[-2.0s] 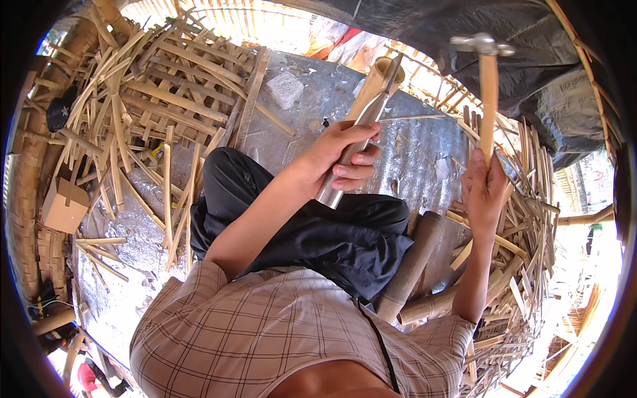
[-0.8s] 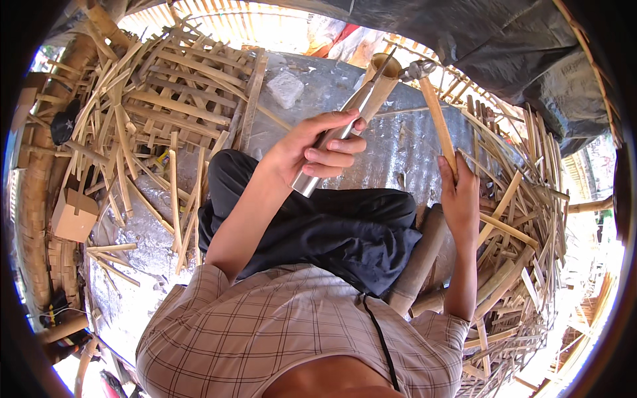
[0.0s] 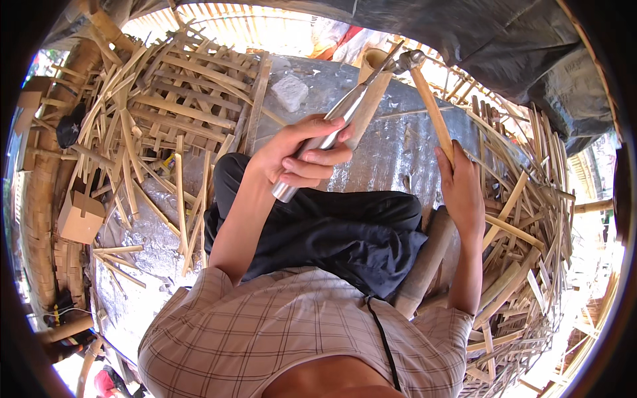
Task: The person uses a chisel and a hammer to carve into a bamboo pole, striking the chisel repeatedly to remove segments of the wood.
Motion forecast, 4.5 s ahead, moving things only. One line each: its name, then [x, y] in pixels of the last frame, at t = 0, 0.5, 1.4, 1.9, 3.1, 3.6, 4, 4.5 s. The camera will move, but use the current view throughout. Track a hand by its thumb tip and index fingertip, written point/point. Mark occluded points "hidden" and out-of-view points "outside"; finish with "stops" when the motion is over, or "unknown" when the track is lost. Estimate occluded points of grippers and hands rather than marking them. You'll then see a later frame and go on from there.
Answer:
wooden-handled hammer: [432, 109] [427, 111] [434, 112] [440, 112] [440, 113] [441, 112] [443, 113] [477, 76]
steel chisel blade with metal handle: [332, 127] [328, 124] [336, 126] [341, 130] [337, 131] [341, 131] [342, 132] [346, 124]
pale split bamboo pole: [364, 99] [363, 101] [372, 101] [372, 99] [372, 100] [373, 100] [375, 100] [377, 95]
left hand: [338, 115]/[337, 139] [333, 113]/[334, 133] [339, 108]/[348, 132] [343, 109]/[347, 139] [346, 108]/[348, 139] [350, 108]/[351, 140] [350, 107]/[352, 139] [353, 98]/[360, 127]
right hand: [440, 151]/[449, 146] [434, 154]/[442, 154] [438, 152]/[446, 153] [444, 152]/[450, 157] [444, 153]/[450, 155] [445, 153]/[450, 157] [445, 153]/[451, 158] [472, 126]/[478, 139]

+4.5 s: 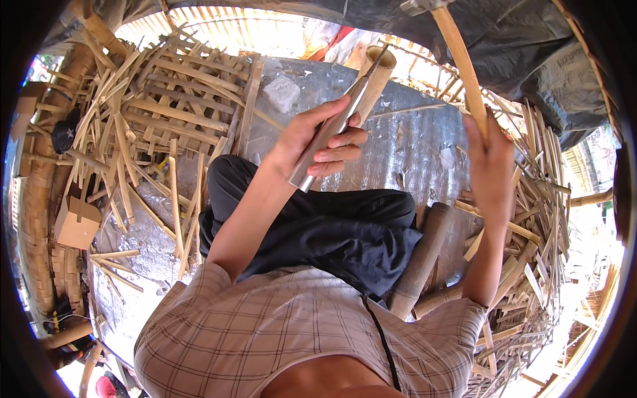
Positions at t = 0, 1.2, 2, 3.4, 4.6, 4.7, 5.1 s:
wooden-handled hammer: [467, 72] [424, 100] [428, 96] [402, 102] [430, 108] [452, 122] [437, 136]
steel chisel blade with metal handle: [336, 122] [332, 116] [341, 120] [331, 124] [336, 146] [343, 145] [354, 155]
pale split bamboo pole: [367, 93] [369, 94] [379, 102] [359, 89] [366, 90] [372, 91] [380, 98]
left hand: [344, 96]/[351, 124] [337, 95]/[345, 121] [347, 99]/[351, 126] [336, 106]/[342, 126] [349, 124]/[350, 142] [356, 123]/[357, 141] [366, 137]/[365, 153]
right hand: [463, 121]/[470, 135] [444, 138]/[449, 141] [443, 136]/[452, 135] [419, 138]/[424, 141] [434, 148]/[439, 160] [427, 151]/[427, 158] [416, 163]/[420, 171]

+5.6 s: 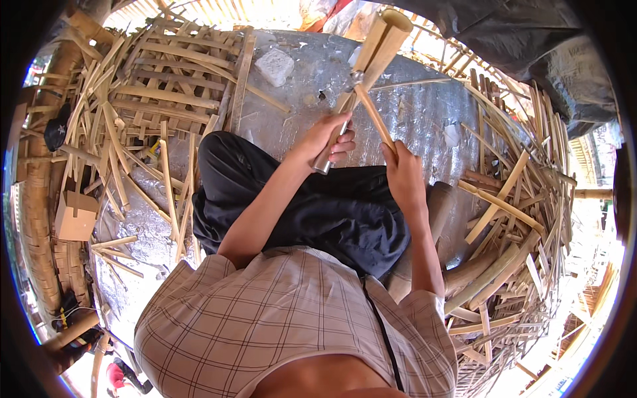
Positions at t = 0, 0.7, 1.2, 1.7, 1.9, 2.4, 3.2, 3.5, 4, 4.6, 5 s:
wooden-handled hammer: [374, 114] [428, 125] [376, 120] [393, 116] [386, 125] [377, 120] [378, 127] [371, 139] [370, 120] [366, 128] [357, 132]
steel chisel blade with metal handle: [336, 131] [335, 133] [336, 135] [343, 140] [346, 139] [339, 139] [341, 149] [339, 147] [330, 146] stops
pale split bamboo pole: [370, 66] [364, 66] [365, 66] [385, 75] [384, 76] [380, 70] [399, 91] [393, 81] [388, 77] [398, 77] [396, 77]
left hand: [347, 113]/[349, 130] [347, 116]/[348, 130] [347, 126]/[344, 138] [352, 133]/[349, 144] [357, 131]/[353, 142] [347, 131]/[345, 142] [350, 145]/[345, 155] [347, 141]/[345, 151] [337, 140]/[334, 148] stops
right hand: [393, 144]/[400, 152] [405, 145]/[403, 153] [385, 152]/[391, 159] [391, 148]/[397, 153] [388, 154]/[393, 161] [384, 153]/[389, 159] [379, 152]/[384, 161] [373, 167]/[377, 173] [367, 149]/[372, 156] [363, 158]/[368, 163] [354, 159]/[360, 163]

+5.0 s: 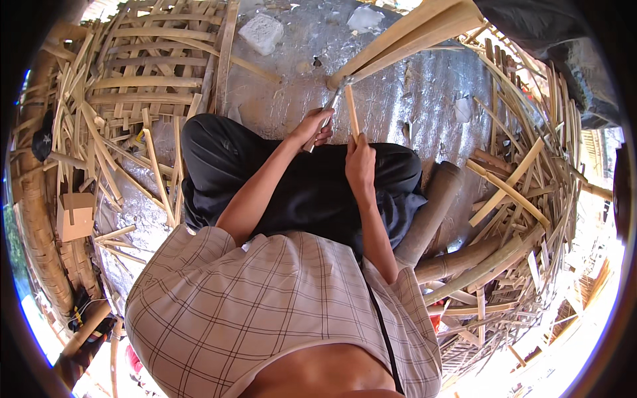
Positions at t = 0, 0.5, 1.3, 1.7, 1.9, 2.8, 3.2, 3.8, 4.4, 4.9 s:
wooden-handled hammer: [352, 111] [353, 102] [357, 102] [357, 101] [344, 112] [367, 113] [393, 139] stops
steel chisel blade with metal handle: [324, 119] [318, 119] [316, 118] [315, 118] [315, 118] [262, 120] [285, 137] [272, 168] [300, 141] [287, 115]
pale split bamboo pole: [400, 43] [409, 53] [375, 39] [373, 41] [391, 43] [327, 80] [339, 81] [329, 88] [376, 109] [376, 95]
left hand: [332, 111]/[330, 119] [325, 112]/[323, 123] [320, 109]/[321, 123] [318, 111]/[321, 124] [320, 109]/[319, 124] [275, 121]/[273, 117] [302, 153]/[300, 136] [267, 158]/[285, 169] [306, 140]/[306, 137] [291, 114]/[296, 122]
right hand: [351, 135]/[358, 140] [350, 129]/[356, 133] [347, 131]/[352, 139] [345, 130]/[351, 137] [340, 135]/[345, 140] [382, 121]/[390, 111] [320, 90]/[331, 56] [319, 97]/[324, 71] [358, 115]/[373, 100] [279, 140]/[287, 122]

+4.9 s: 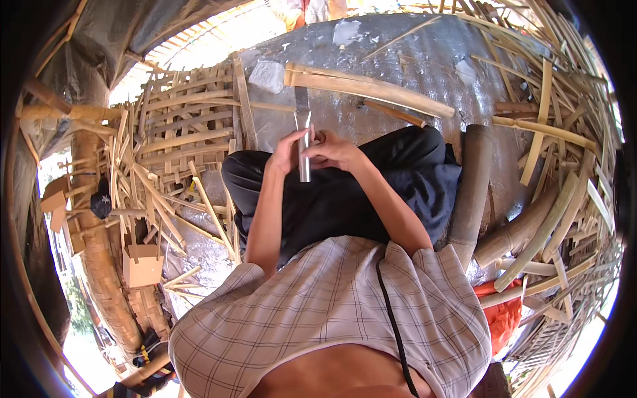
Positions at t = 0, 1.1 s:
steel chisel blade with metal handle: [304, 133] [376, 122]
pale split bamboo pole: [370, 89] [371, 74]
left hand: [306, 131]/[313, 137] [384, 92]/[354, 67]
right hand: [302, 155]/[308, 141] [377, 137]/[392, 132]

